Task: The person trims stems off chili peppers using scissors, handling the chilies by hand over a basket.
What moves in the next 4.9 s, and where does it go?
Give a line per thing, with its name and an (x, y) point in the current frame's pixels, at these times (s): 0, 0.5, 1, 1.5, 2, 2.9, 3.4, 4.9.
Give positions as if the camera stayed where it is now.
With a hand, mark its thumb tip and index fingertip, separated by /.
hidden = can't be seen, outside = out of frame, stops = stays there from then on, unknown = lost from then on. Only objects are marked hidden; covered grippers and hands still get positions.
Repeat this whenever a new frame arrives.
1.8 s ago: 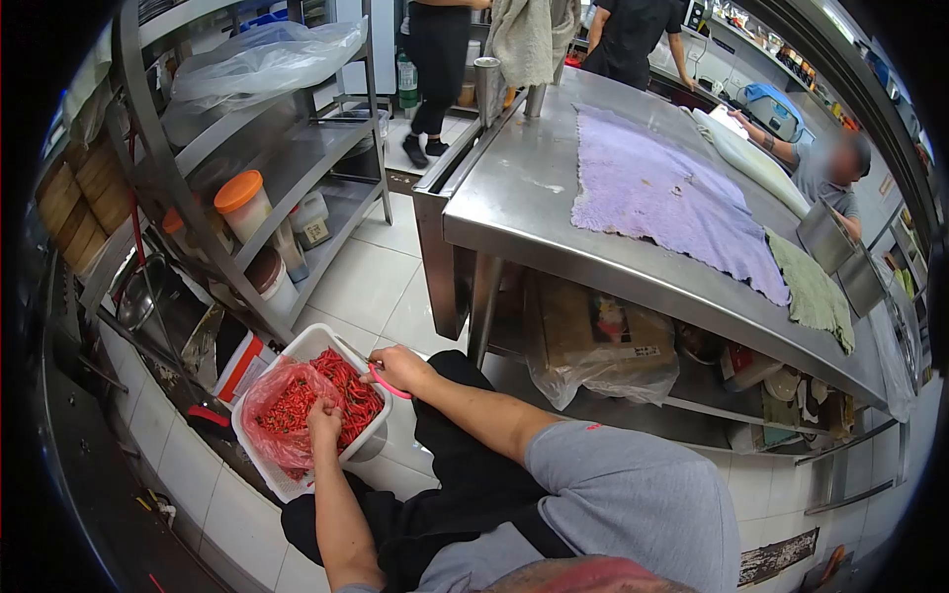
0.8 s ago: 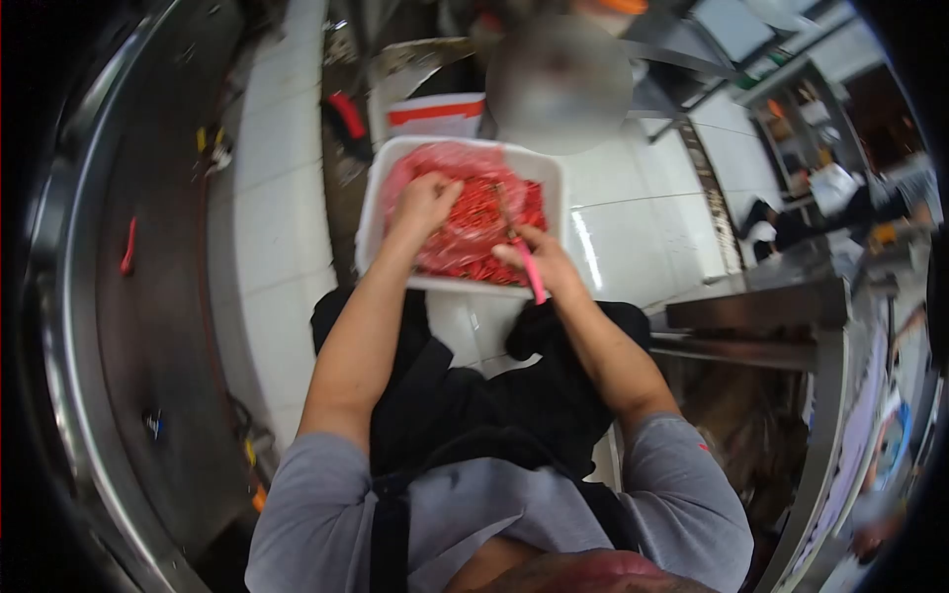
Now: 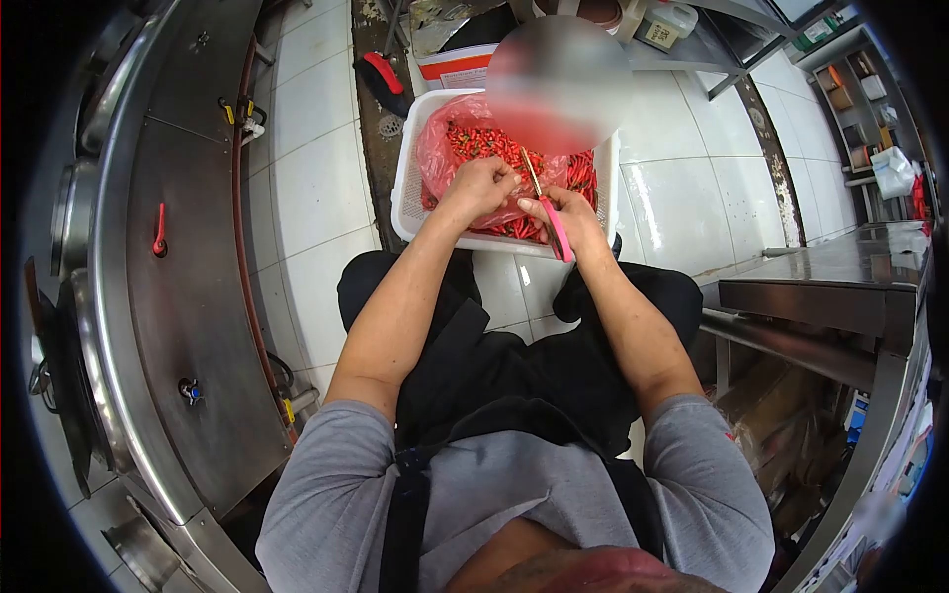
pink-handled scissors: (546, 205) (542, 207) (538, 212) (540, 207) (539, 210) (540, 215) (628, 187) (541, 210)
small bunch of red chilies: (515, 179) (517, 180) (495, 172) (515, 179) (500, 173) (505, 176) hidden hidden
left hand: (518, 173)/(509, 177) (515, 177)/(509, 175) (499, 172)/(492, 171) (515, 182)/(510, 178) (501, 173)/(497, 171) (506, 174)/(496, 177) (548, 214)/(546, 208) (500, 159)/(495, 163)
right hand: (522, 199)/(531, 198) (519, 209)/(531, 209) (516, 215)/(532, 224) (517, 208)/(529, 215) (517, 210)/(533, 220) (517, 214)/(537, 224) (611, 171)/(607, 176) (519, 210)/(531, 220)

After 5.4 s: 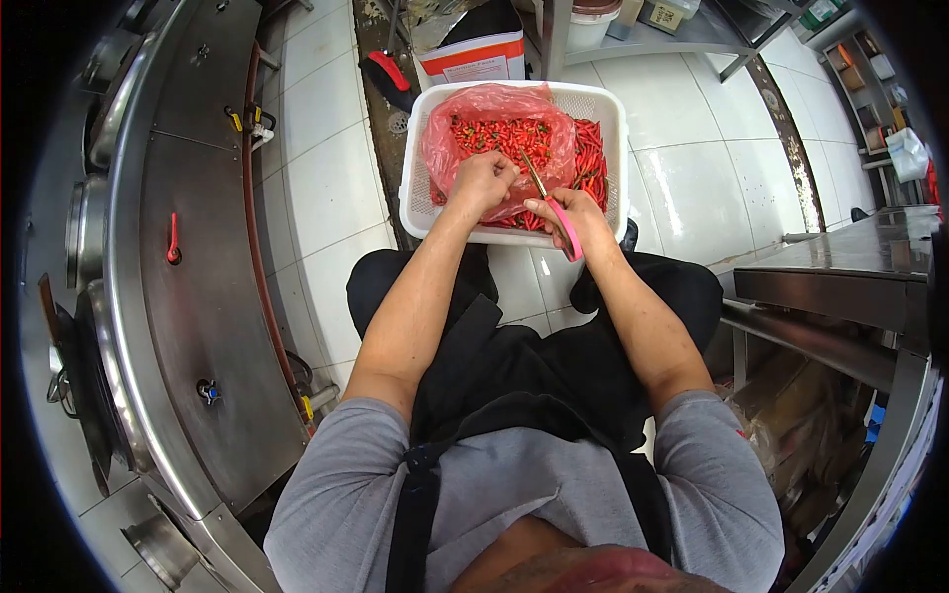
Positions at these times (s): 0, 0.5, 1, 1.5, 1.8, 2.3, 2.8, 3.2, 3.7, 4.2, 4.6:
pink-handled scissors: (549, 202) (546, 203) (557, 197) (586, 178) (599, 172) (624, 178) (582, 183) (547, 194) (535, 191) stops
small bunch of red chilies: hidden hidden hidden hidden hidden hidden (511, 165) (501, 170) (502, 182) (498, 170) (514, 179)
left hand: (517, 166)/(510, 170) (520, 169)/(514, 173) (497, 155)/(491, 151) (493, 139)/(491, 136) (513, 154)/(515, 145) (561, 228)/(559, 221) (514, 146)/(511, 142) (503, 153)/(499, 148) (502, 172)/(500, 168) (496, 152)/(494, 147) (513, 169)/(512, 165)
right hand: (527, 201)/(539, 211) (524, 202)/(535, 212) (532, 195)/(546, 202) (563, 170)/(569, 183) (580, 161)/(581, 174) (603, 165)/(602, 173) (558, 180)/(563, 171) (524, 197)/(534, 198) (513, 190)/(526, 199) stops

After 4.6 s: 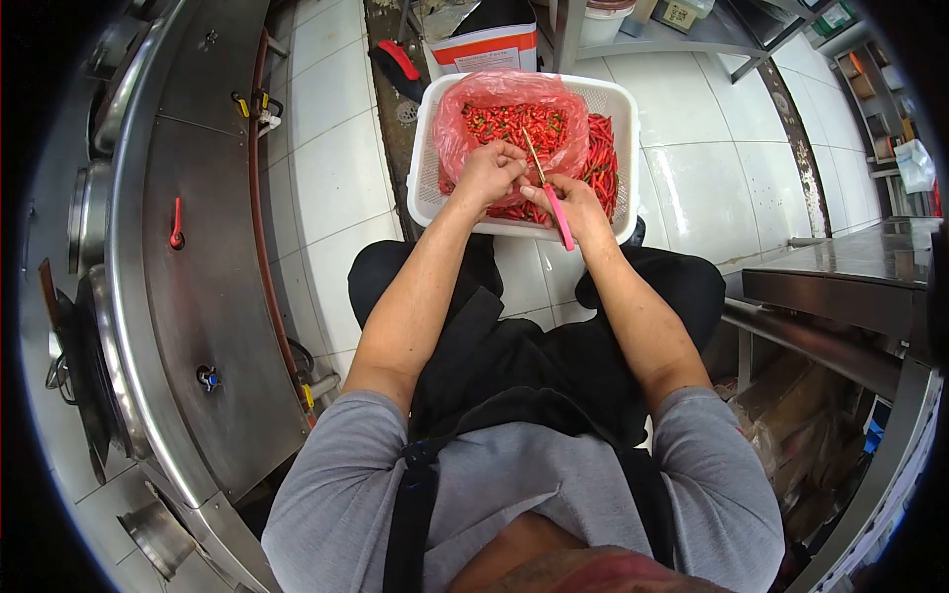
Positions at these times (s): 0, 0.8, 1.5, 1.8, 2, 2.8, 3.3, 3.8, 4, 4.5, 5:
pink-handled scissors: (547, 187) (546, 191) (546, 188) (561, 183) (622, 163) (608, 175) (549, 188) stops
small bunch of red chilies: hidden hidden hidden hidden hidden (565, 183) (519, 172) (503, 161) (522, 168) (508, 158) (521, 164)
left hand: (524, 159)/(523, 156) (511, 158)/(503, 157) (521, 163)/(513, 161) (508, 148)/(498, 146) (548, 173)/(543, 167) (562, 190)/(553, 181) (520, 175)/(513, 167) (504, 160)/(494, 154) (521, 169)/(512, 161) (508, 155)/(501, 149) (522, 165)/(516, 160)
right hand: (524, 188)/(535, 186) (524, 191)/(541, 203) (525, 194)/(543, 203) (541, 183)/(556, 193) (604, 149)/(603, 158) (587, 164)/(592, 162) (529, 194)/(545, 182) (525, 194)/(539, 203) stops

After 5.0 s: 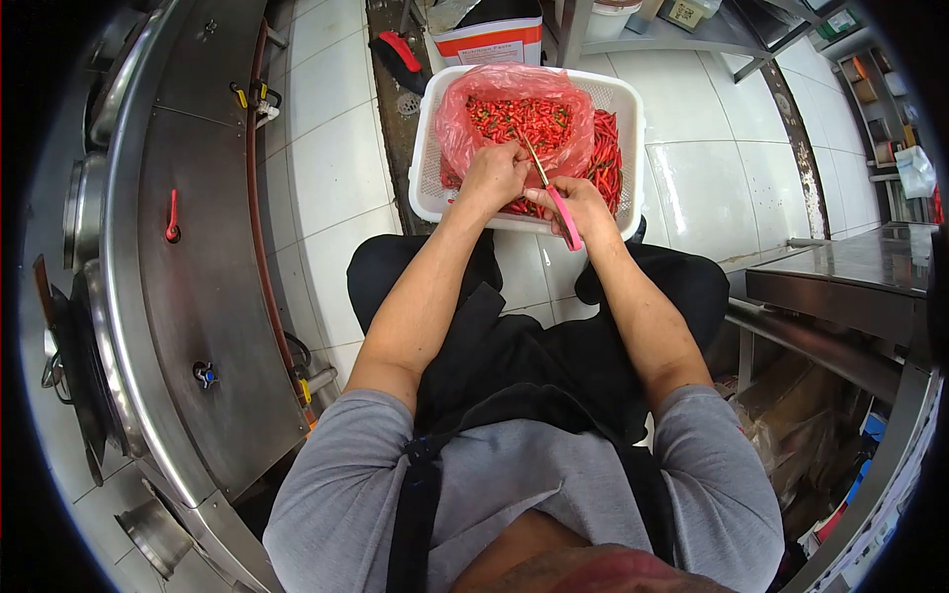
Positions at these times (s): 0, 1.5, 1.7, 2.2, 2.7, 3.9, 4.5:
pink-handled scissors: (549, 187) (607, 176) (610, 172) (563, 185) (560, 187) (554, 188) (618, 162)
small bunch of red chilies: hidden hidden (579, 181) (535, 163) (512, 151) (531, 158) hidden
left hand: (527, 159)/(521, 154) (559, 207)/(557, 204) (571, 188)/(566, 184) (533, 166)/(529, 158) (510, 147)/(506, 144) (529, 161)/(525, 158) (555, 174)/(557, 172)
right hand: (528, 189)/(542, 201) (586, 168)/(590, 178) (585, 169)/(587, 171) (540, 192)/(557, 177) (537, 187)/(551, 197) (534, 191)/(553, 202) (601, 150)/(600, 164)

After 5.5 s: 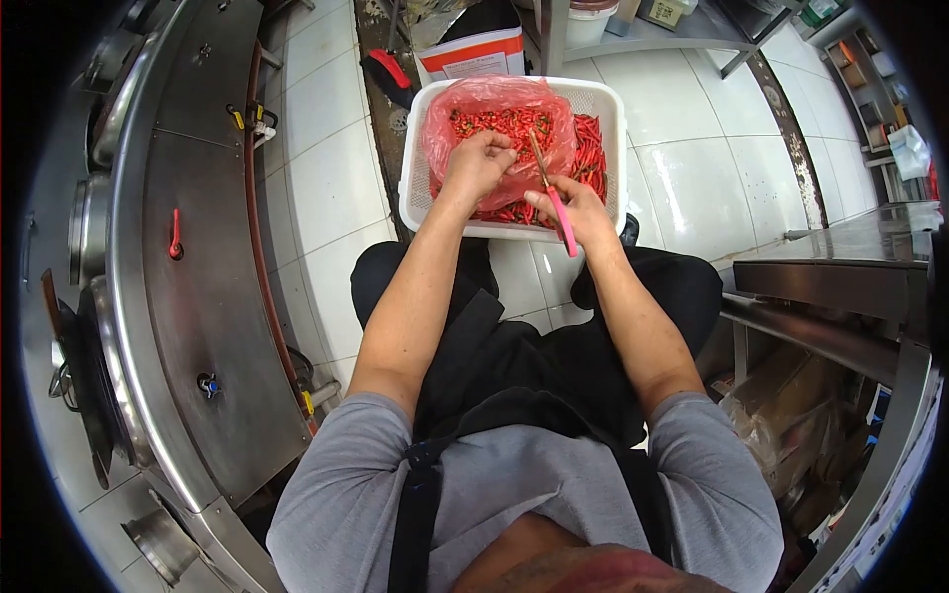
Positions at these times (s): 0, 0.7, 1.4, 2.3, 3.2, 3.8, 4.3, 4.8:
pink-handled scissors: (549, 188) (541, 191) (542, 192) (597, 162) (578, 173) (544, 189) stops
left hand: (514, 149)/(508, 143) (506, 162)/(500, 156) (508, 157)/(501, 152) (528, 168)/(533, 158) (527, 152)/(523, 143) (525, 165)/(522, 158) stops
right hand: (526, 195)/(541, 184) (519, 194)/(534, 202) (519, 194)/(535, 204) (578, 151)/(579, 164) (554, 167)/(560, 162) (521, 190)/(529, 190) (521, 190)/(535, 202) (518, 191)/(529, 200)

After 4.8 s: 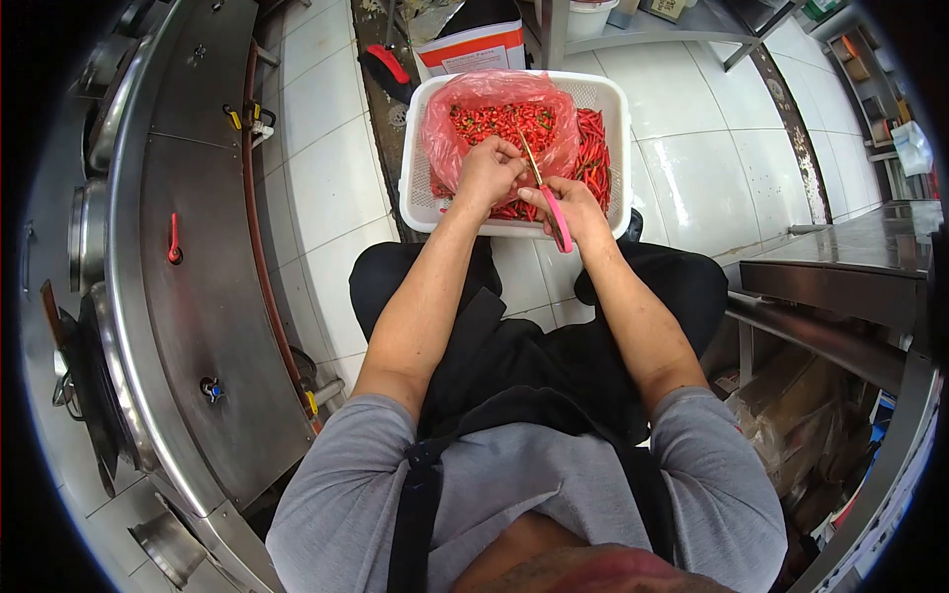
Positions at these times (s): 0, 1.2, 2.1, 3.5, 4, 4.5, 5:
pink-handled scissors: (543, 188) (543, 188) (540, 185) (596, 167) (557, 182) (546, 187) (543, 189)
small bunch of red chilies: hidden hidden hidden (543, 183) (510, 168) (517, 168) (502, 161)
left hand: (524, 158)/(519, 152) (511, 156)/(508, 152) (491, 149)/(484, 150) (548, 185)/(542, 179) (514, 157)/(512, 152) (514, 169)/(510, 163) (505, 158)/(498, 157)
right hand: (520, 189)/(531, 197) (520, 190)/(537, 199) (521, 189)/(539, 194) (576, 158)/(579, 166) (535, 186)/(546, 174) (526, 194)/(544, 186) (519, 196)/(535, 194)

